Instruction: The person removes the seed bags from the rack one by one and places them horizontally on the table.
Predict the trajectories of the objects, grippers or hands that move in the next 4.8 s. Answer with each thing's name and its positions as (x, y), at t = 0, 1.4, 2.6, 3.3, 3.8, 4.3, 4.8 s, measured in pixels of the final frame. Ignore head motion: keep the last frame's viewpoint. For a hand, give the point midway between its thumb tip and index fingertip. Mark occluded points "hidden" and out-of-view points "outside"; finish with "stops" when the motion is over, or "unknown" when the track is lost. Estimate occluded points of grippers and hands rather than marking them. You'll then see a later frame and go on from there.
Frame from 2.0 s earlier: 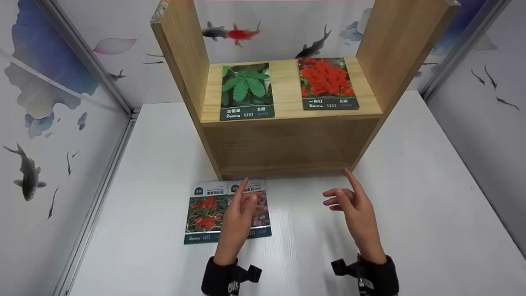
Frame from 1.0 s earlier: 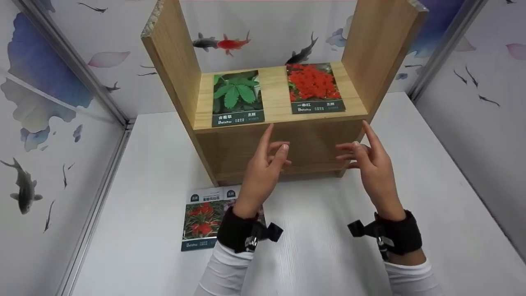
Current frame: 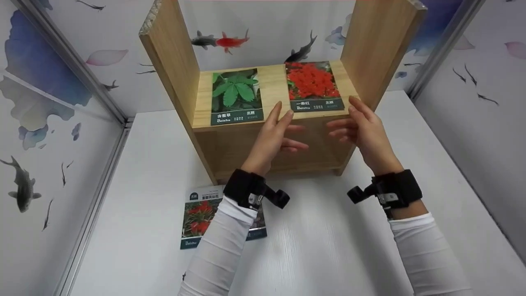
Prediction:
red salvia seed packet: (313, 86) (314, 86) (313, 99) (316, 117) (313, 130) (311, 146) (312, 157)
left hand: (288, 107) (295, 102) (293, 116) (293, 133) (289, 149) (287, 168) (286, 182)
right hand: (353, 104) (344, 99) (342, 112) (346, 132) (346, 146) (346, 163) (348, 176)

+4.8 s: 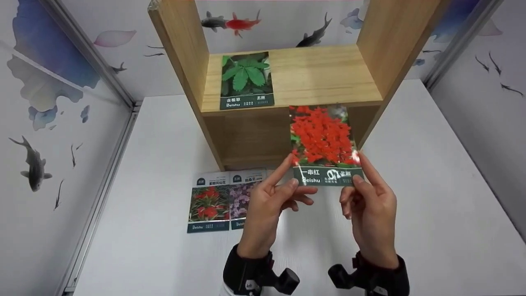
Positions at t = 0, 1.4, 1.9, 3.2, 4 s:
red salvia seed packet: (325, 145) (300, 171) (295, 180) (293, 190) (292, 194)
left hand: (297, 169) (280, 194) (277, 200) (278, 209) (278, 211)
right hand: (361, 165) (326, 190) (320, 197) (315, 208) (314, 211)

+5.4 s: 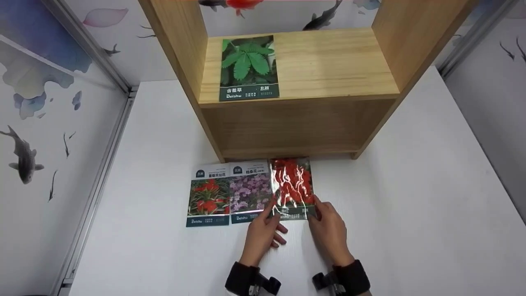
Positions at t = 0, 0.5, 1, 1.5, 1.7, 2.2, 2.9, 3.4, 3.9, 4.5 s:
left hand: (280, 205) (280, 205) (279, 206) (279, 206) (280, 205) (274, 200) (260, 190) (249, 175) (242, 157) (234, 138)
right hand: (315, 205) (315, 206) (314, 207) (316, 203) (319, 200) (323, 192) (327, 183) (336, 161) (328, 141) (321, 118)

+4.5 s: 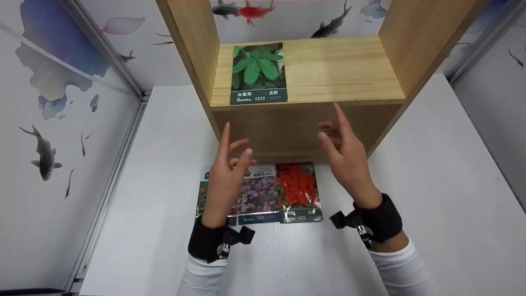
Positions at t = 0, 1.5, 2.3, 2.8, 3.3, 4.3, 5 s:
green mimosa leaf seed packet: (259, 73) (259, 73) (257, 74) (258, 75) (259, 77) (267, 86) (276, 97)
left hand: (243, 139) (232, 94) (236, 91) (236, 92) (236, 93) (247, 104) (256, 113)
right hand: (328, 121) (304, 89) (286, 84) (286, 87) (289, 89) (296, 101) (308, 110)

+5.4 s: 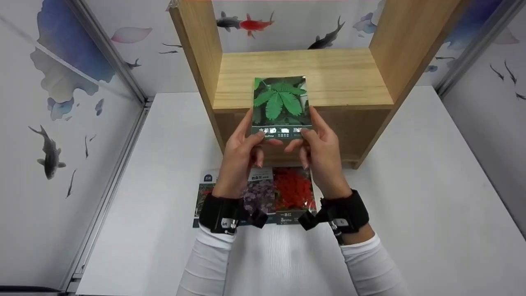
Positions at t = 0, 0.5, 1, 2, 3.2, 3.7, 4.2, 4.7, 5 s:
green mimosa leaf seed packet: (281, 108) (291, 115) (297, 128) (314, 146) (337, 162) (340, 168) (342, 173) (342, 178) (343, 180)
left hand: (261, 121) (270, 131) (277, 145) (291, 164) (317, 181) (320, 187) (324, 191) (324, 194) (326, 196)
right hand: (310, 119) (322, 129) (331, 140) (347, 162) (371, 180) (371, 187) (373, 190) (369, 194) (368, 196)

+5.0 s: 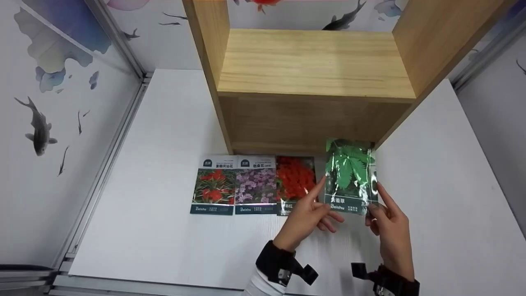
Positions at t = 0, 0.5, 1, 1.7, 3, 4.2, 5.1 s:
green mimosa leaf seed packet: (351, 176) (349, 181) (344, 185) (343, 187) (339, 188) stops
left hand: (332, 192) (330, 197) (326, 199) stops
right hand: (376, 194) (373, 197) (368, 201) (365, 203) (362, 205) stops

